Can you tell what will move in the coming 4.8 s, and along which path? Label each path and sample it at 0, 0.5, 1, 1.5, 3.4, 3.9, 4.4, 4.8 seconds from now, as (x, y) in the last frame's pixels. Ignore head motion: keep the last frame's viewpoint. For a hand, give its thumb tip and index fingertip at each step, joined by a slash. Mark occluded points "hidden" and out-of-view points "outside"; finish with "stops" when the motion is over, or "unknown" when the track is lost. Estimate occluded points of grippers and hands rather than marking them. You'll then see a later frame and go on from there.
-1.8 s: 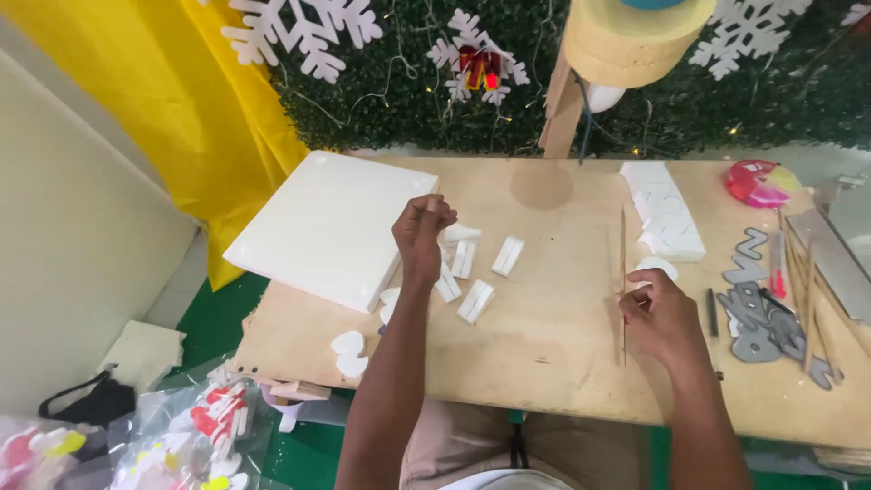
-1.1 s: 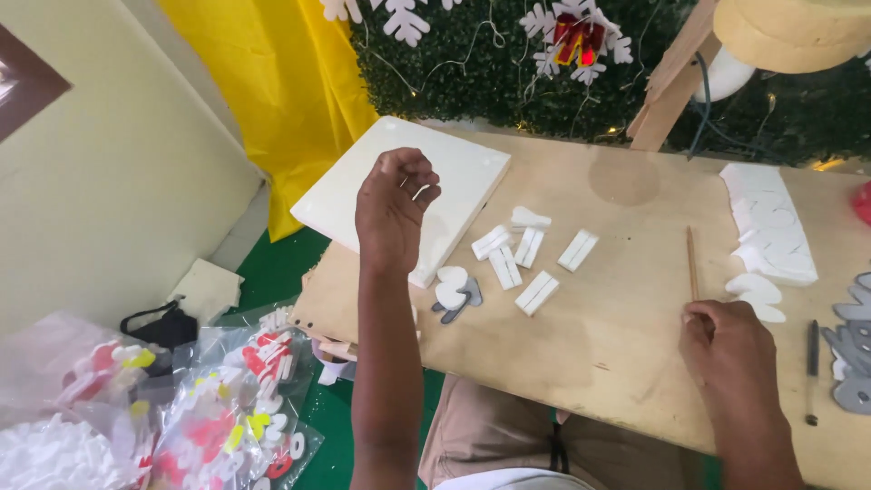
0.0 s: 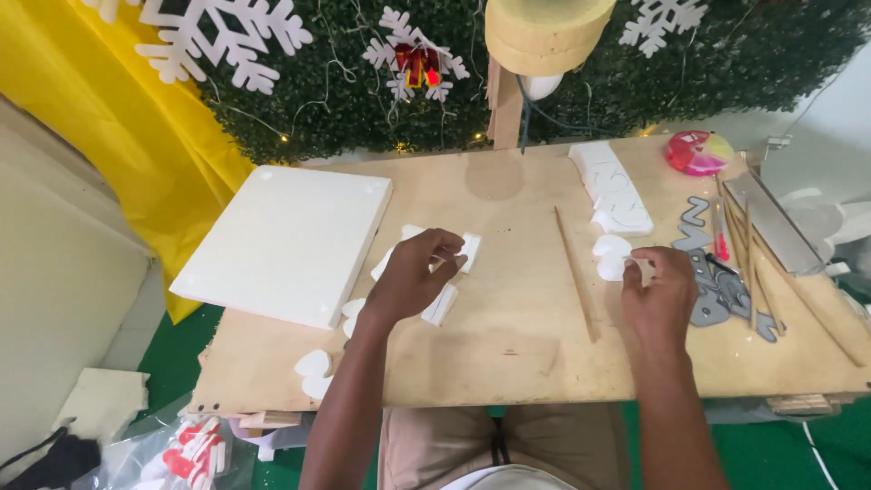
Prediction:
left hand: (459, 265)/(461, 246) (412, 228)/(415, 219) (412, 236)/(415, 226) (419, 235)/(423, 228) (428, 235)/(435, 235) (426, 232)/(432, 233) (421, 238)/(428, 236) (419, 236)/(425, 237)
right hand: (635, 263)/(637, 255) (611, 272)/(620, 261) (601, 270)/(610, 260) (594, 274)/(604, 264) unknown

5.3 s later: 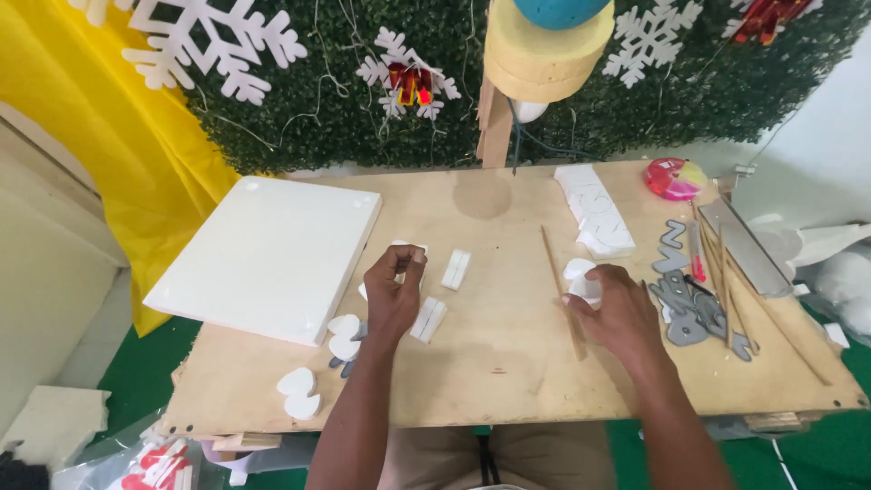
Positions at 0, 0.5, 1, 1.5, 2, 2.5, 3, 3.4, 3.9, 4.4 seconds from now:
thin wooden stick: (561, 291) (561, 291) (561, 291) (561, 291) (561, 291) (561, 291) (561, 291) (542, 262) (562, 248) (597, 290)
thick white foam number 2: (582, 279) (661, 251) (669, 262) stops
long white foam block with traced numbers: (595, 210) (595, 210) (591, 205) (615, 193) (538, 294) (531, 281) (509, 309) (517, 316) (508, 295) (504, 292)
small white foam bar: (456, 268) (456, 268) (465, 266) (438, 261) (421, 255) (419, 258) (414, 260) stops
left hand: (417, 256)/(424, 258) (439, 262)/(444, 262) (481, 312)/(476, 278) (454, 291)/(441, 278) (438, 283)/(420, 278) (450, 290)/(440, 274) (452, 280)/(453, 269) (497, 325)/(490, 293) (485, 311)/(476, 284) (478, 282)/(467, 263)
right hand: (568, 299)/(590, 280) (659, 266)/(672, 252) (589, 246)/(617, 232) (622, 234)/(647, 219) (579, 349)/(571, 308) (569, 332)/(571, 283) (560, 343)/(547, 296) (555, 275)/(550, 282) (567, 272)/(572, 257) (542, 314)/(545, 271)

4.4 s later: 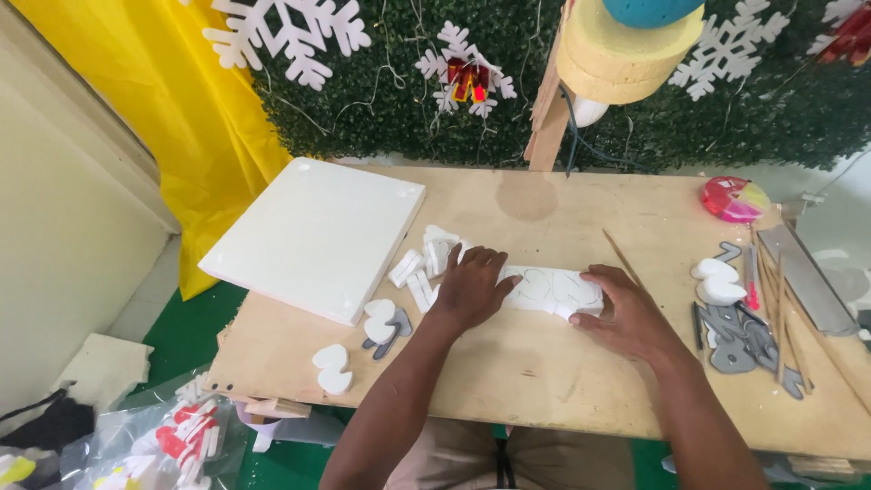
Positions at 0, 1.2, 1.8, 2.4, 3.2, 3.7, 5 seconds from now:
long white foam block with traced numbers: (542, 290) (527, 265) (528, 261) (528, 259) (528, 257) (528, 256) (527, 248)
left hand: (513, 279)/(504, 260) (504, 292)/(483, 262) (505, 293)/(490, 266) (506, 297)/(495, 270) (511, 304)/(502, 272) (510, 305)/(501, 272) (513, 298)/(502, 262)
right hand: (576, 318)/(583, 276) (564, 291)/(571, 259) (566, 290)/(578, 254) (575, 286)/(577, 261) (578, 295)/(581, 268) (581, 297)/(581, 266) (578, 296)/(580, 258)

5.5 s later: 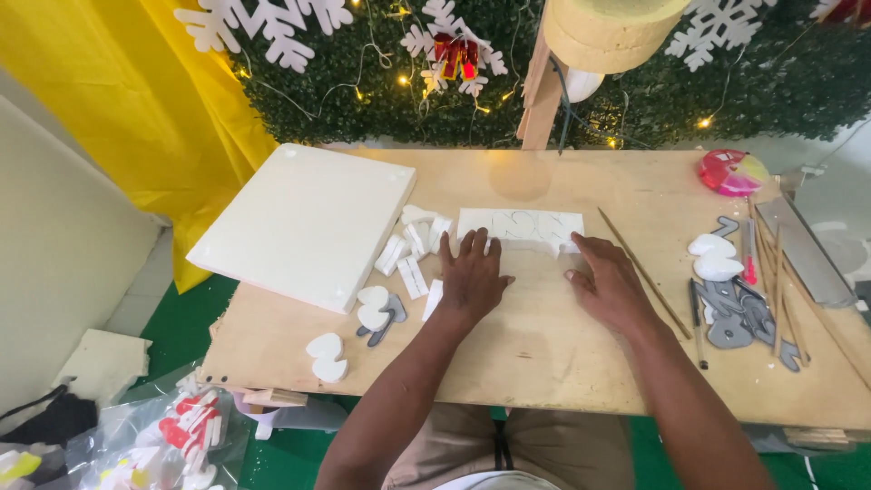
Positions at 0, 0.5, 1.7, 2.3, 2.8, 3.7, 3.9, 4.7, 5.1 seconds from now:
long white foam block with traced numbers: (520, 229) (520, 226) (521, 219) (521, 216) (520, 215) (516, 206) (511, 210) (500, 196) (530, 261)
square white foam piece with traced 2: hidden hidden hidden hidden hidden hidden (554, 209) (574, 201) (600, 192)
left hand: (508, 279)/(496, 244) (510, 275)/(496, 240) (511, 269)/(497, 233) (511, 269)/(497, 230) (510, 271)/(496, 230) (504, 259)/(492, 224) (506, 236)/(497, 201) (500, 223)/(482, 186) (526, 291)/(513, 243)
right hand: (573, 275)/(574, 236) (573, 269)/(572, 230) (569, 261)/(572, 224) (568, 259)/(573, 222) (566, 258)/(573, 220) (561, 247)/(570, 210) (558, 240)/(570, 208) (584, 223)/(600, 200) (607, 217)/(627, 192)

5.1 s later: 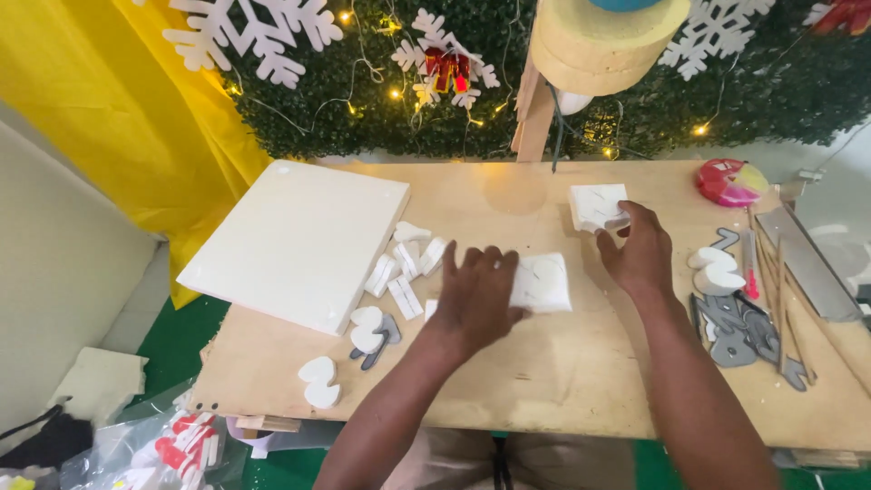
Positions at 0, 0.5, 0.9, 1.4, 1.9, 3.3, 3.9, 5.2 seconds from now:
long white foam block with traced numbers: (528, 283) (552, 359) (540, 355) (540, 355) (540, 355) (544, 352) (535, 276) (527, 279)
square white foam piece with traced 2: (599, 207) (584, 245) (548, 274) (542, 260) (545, 262) (623, 250) (627, 279) (656, 281)
left hand: (525, 313)/(511, 263) (560, 375)/(553, 317) (526, 268)/(511, 245) (519, 274)/(496, 236) (515, 271)/(510, 246) (515, 373)/(533, 318) (524, 315)/(504, 268) (506, 272)/(467, 242)
right hand: (606, 232)/(626, 207) (609, 274)/(605, 237) (582, 300)/(558, 258) (562, 293)/(557, 262) (566, 281)/(563, 250) (659, 243)/(648, 227) (648, 251)/(637, 251) (562, 273)/(568, 255)

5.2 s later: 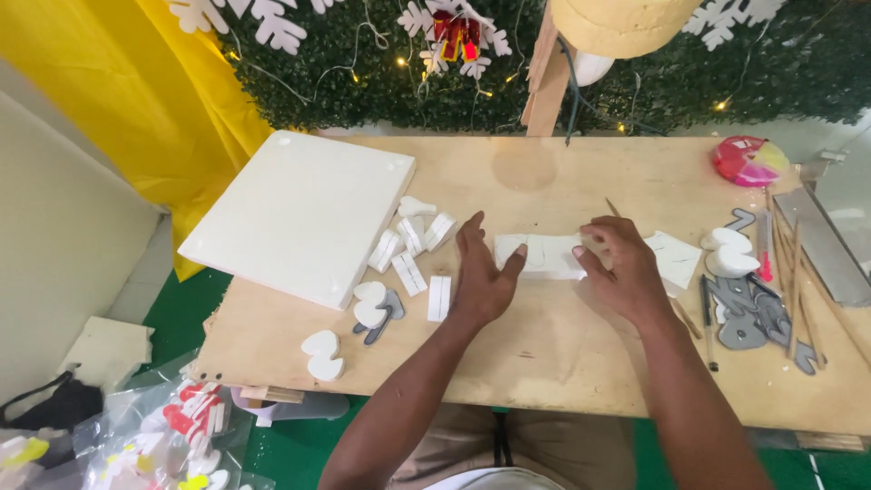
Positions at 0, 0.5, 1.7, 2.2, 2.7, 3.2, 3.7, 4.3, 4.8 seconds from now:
long white foam block with traced numbers: (542, 256) (542, 250) (540, 239) (542, 238) (541, 235) stops
left hand: (521, 248)/(480, 217) (534, 269)/(501, 232) (526, 261)/(504, 226) stops
right hand: (578, 251)/(585, 232) (570, 270)/(578, 248) (576, 261)/(578, 240) (578, 260)/(578, 239) (578, 254)/(579, 235) stops

